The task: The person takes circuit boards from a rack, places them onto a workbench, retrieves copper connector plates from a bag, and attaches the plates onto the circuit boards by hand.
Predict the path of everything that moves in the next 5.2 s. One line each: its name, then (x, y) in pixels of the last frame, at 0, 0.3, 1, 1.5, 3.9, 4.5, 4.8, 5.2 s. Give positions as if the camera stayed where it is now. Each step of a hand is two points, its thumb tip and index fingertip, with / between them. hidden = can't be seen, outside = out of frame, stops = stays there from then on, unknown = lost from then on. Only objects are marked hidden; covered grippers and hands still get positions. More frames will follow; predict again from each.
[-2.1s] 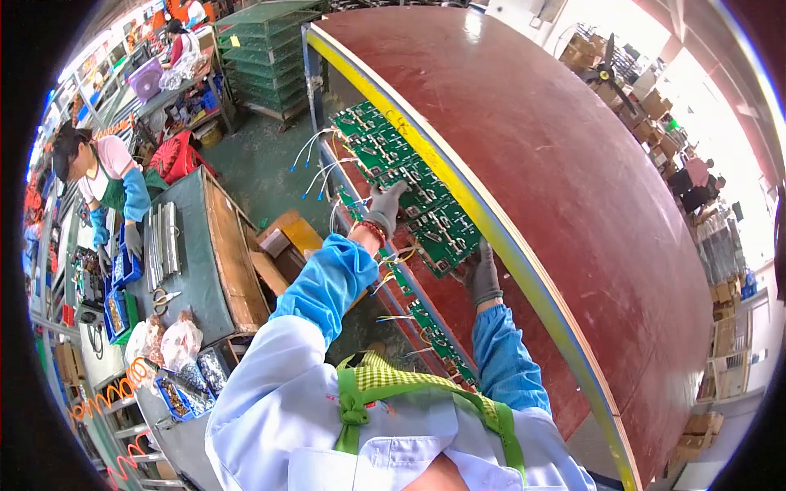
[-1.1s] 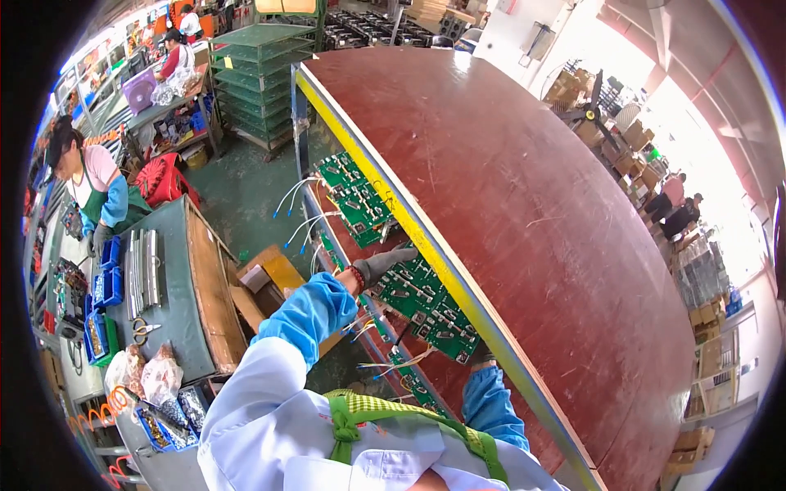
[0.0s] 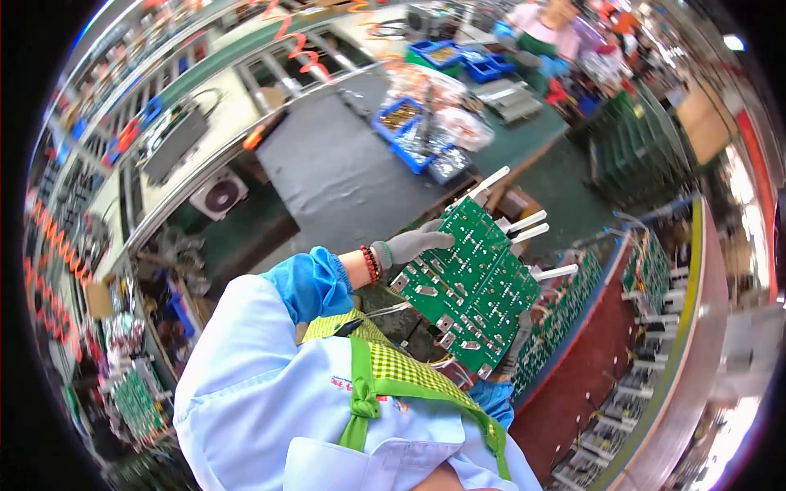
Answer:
green circuit board assembly: (452, 255) (359, 216) (312, 158) (310, 152) hidden hidden hidden hidden
green circuit board assembly: (491, 313) (384, 241) (308, 148) (306, 151) hidden hidden hidden hidden
green circuit board assembly: (648, 254) (648, 254) (648, 254) hidden (657, 274) (643, 258) (634, 264) (584, 239)
green circuit board assembly: (648, 284) (648, 284) (648, 284) hidden (642, 303) (635, 292) (634, 308) (597, 303)
left hand: (448, 241)/(445, 224) (335, 185)/(344, 182) (297, 126)/(307, 133) (296, 117)/(312, 122) (679, 266)/(682, 272) (665, 252)/(662, 260) (639, 247)/(639, 257) (588, 221)/(587, 234)
right hand: (527, 312)/(507, 291) (423, 232)/(404, 225) (337, 172)/(338, 172) (331, 164)/(341, 170) (612, 347)/(620, 347) (625, 321)/(625, 318) (627, 331)/(623, 320) (610, 314)/(608, 300)

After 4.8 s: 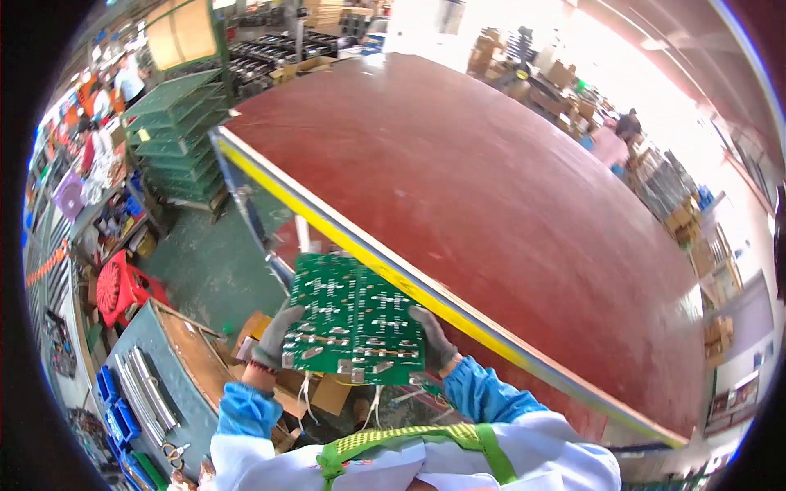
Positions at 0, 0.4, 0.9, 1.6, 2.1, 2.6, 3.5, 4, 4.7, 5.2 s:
green circuit board assembly: (323, 313) (323, 431) (337, 452) (330, 440) (323, 452) (313, 459) (305, 456) (298, 457) (316, 459) (316, 459)
green circuit board assembly: (388, 329) (409, 417) (394, 427) (358, 404) (348, 415) (344, 433) (347, 425) (341, 426) (344, 420) (345, 420)
left hand: (301, 312)/(311, 298) (298, 435)/(308, 418) (327, 465)/(305, 449) (324, 456)/(305, 448) (371, 483)/(375, 477) (344, 486)/(347, 478) (338, 484)/(346, 486) (340, 483)/(338, 490) (247, 471)/(227, 464) (168, 389)/(153, 373)
right hand: (410, 312)/(394, 310) (403, 376)/(380, 369) (373, 368)/(357, 387) (349, 372)/(340, 382) (343, 380)/(341, 389) (342, 398)/(337, 405) (328, 396)/(326, 406) (324, 400)/(324, 412) (340, 395)/(337, 387) (396, 336)/(399, 313)

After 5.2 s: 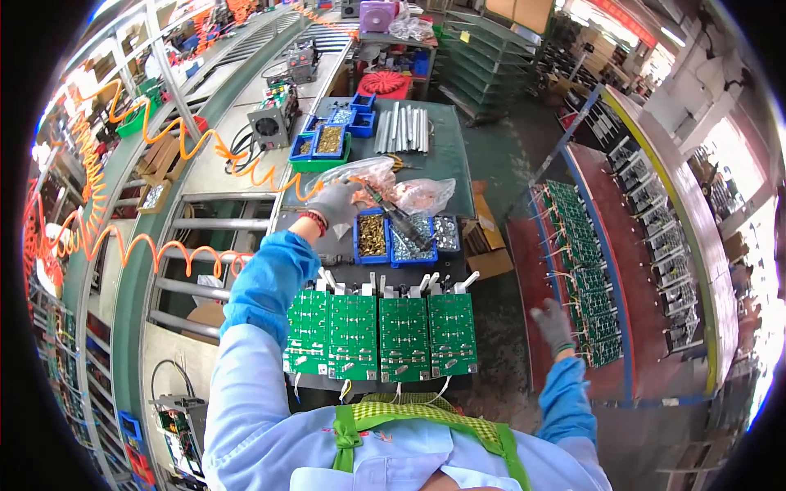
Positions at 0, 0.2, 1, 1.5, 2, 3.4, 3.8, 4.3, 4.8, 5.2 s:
large clear bag of copper plates: (362, 182) (362, 182) (350, 180) (346, 187) (361, 194) (370, 197) (364, 196) (356, 195) stops
left hand: (362, 205)/(358, 188) (348, 183)/(343, 169) (371, 182)/(365, 192) (355, 220)/(351, 224) (362, 202)/(360, 195) (376, 193)/(372, 194) (348, 195)/(344, 195) (338, 190)/(336, 197) stops
right hand: (534, 313)/(547, 302) (583, 296)/(591, 283) (522, 243)/(515, 218) (373, 203)/(358, 191) (397, 208)/(393, 205) (446, 201)/(449, 187) (466, 207)/(472, 215) (434, 196)/(436, 190) (424, 213)/(424, 206) (421, 209)/(421, 202)

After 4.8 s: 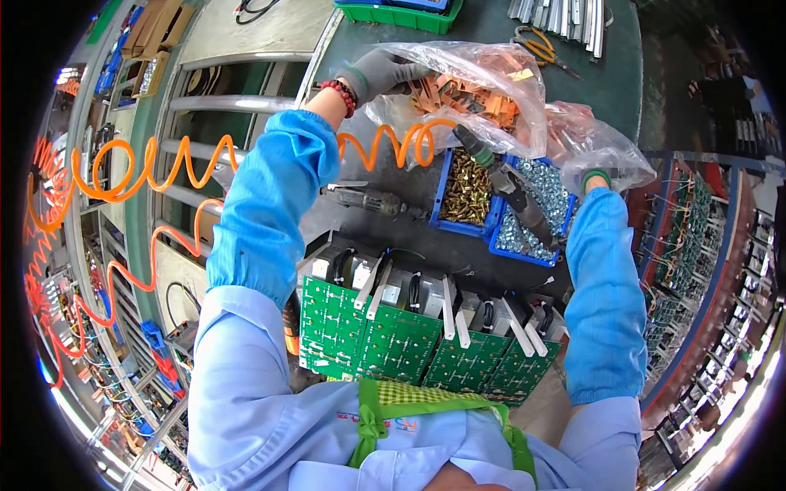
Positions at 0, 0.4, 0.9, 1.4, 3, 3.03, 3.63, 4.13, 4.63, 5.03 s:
large clear bag of copper plates: (467, 93) (472, 93) (473, 92) (472, 93) (470, 93) (468, 92) (477, 122) stops
small clear bag of copper plates: (589, 145) (589, 145) (592, 145) (586, 151) (592, 147) (591, 145) (601, 143) (587, 162) stops
bunch of flat copper plates: (424, 91) (424, 94) (425, 92) (430, 97) (423, 89) (421, 89) (448, 321) (460, 354) (467, 373) (467, 373)
bunch of bent copper plates: hidden hidden hidden hidden (579, 135) (578, 133) (589, 219) (581, 348) (561, 407) (537, 388)
left hand: (431, 68)/(427, 76) (428, 70)/(425, 81) (427, 65)/(428, 81) (433, 73)/(429, 84) (430, 67)/(429, 76) (428, 65)/(428, 75) (467, 296)/(478, 286) (474, 367)/(485, 358) (525, 419)/(543, 384) (517, 385)/(523, 363)
right hand: (561, 152)/(564, 138) (561, 148)/(564, 134) (557, 135)/(561, 119) (577, 133)/(581, 117) (585, 152)/(590, 146) (584, 151)/(590, 144) (599, 161)/(599, 153) (598, 357)/(604, 322) (576, 426)/(578, 399) (544, 401)/(548, 386)

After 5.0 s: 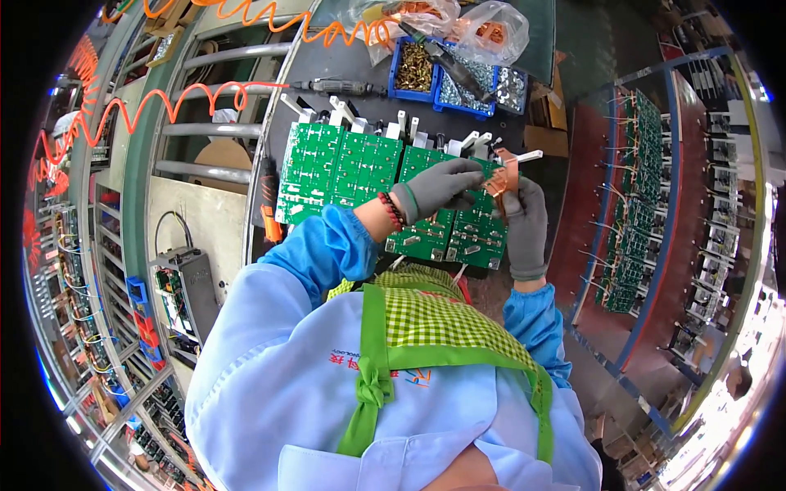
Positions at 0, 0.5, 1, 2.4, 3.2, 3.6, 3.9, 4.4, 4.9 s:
bunch of bent copper plates: (499, 184) (483, 202) (488, 208) stops
bent copper plate: hidden hidden hidden (528, 200) (485, 67) (531, 75) (511, 50) hidden hidden
left hand: (475, 173)/(480, 170) (465, 196)/(469, 176) (470, 201)/(472, 199) (469, 219)/(473, 206) (464, 84)/(477, 76) (392, 106)/(405, 98) (367, 113)/(380, 110) (411, 77)/(407, 68) (382, 53)/(402, 46)
right hand: (511, 194)/(510, 181) (486, 222)/(497, 206) (506, 233)/(509, 225) (532, 223)/(532, 220) (510, 97)/(507, 80) (534, 88)/(531, 86) (513, 58)/(510, 55) (532, 72)/(523, 70) (541, 247)/(536, 235)

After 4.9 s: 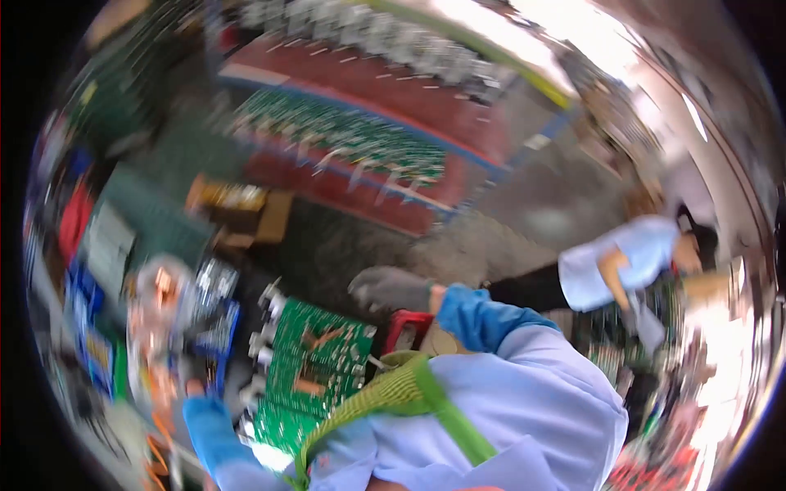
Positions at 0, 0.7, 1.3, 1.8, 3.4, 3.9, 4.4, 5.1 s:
left hand: (190, 367)/(186, 349) (217, 292)/(208, 281) (234, 285)/(230, 279) (199, 328)/(194, 319) outside outside outside (667, 471)/(666, 473)
right hand: (362, 295)/(353, 293) (389, 339)/(384, 336) (397, 345)/(391, 341) (401, 349)/(394, 343) outside outside outside outside

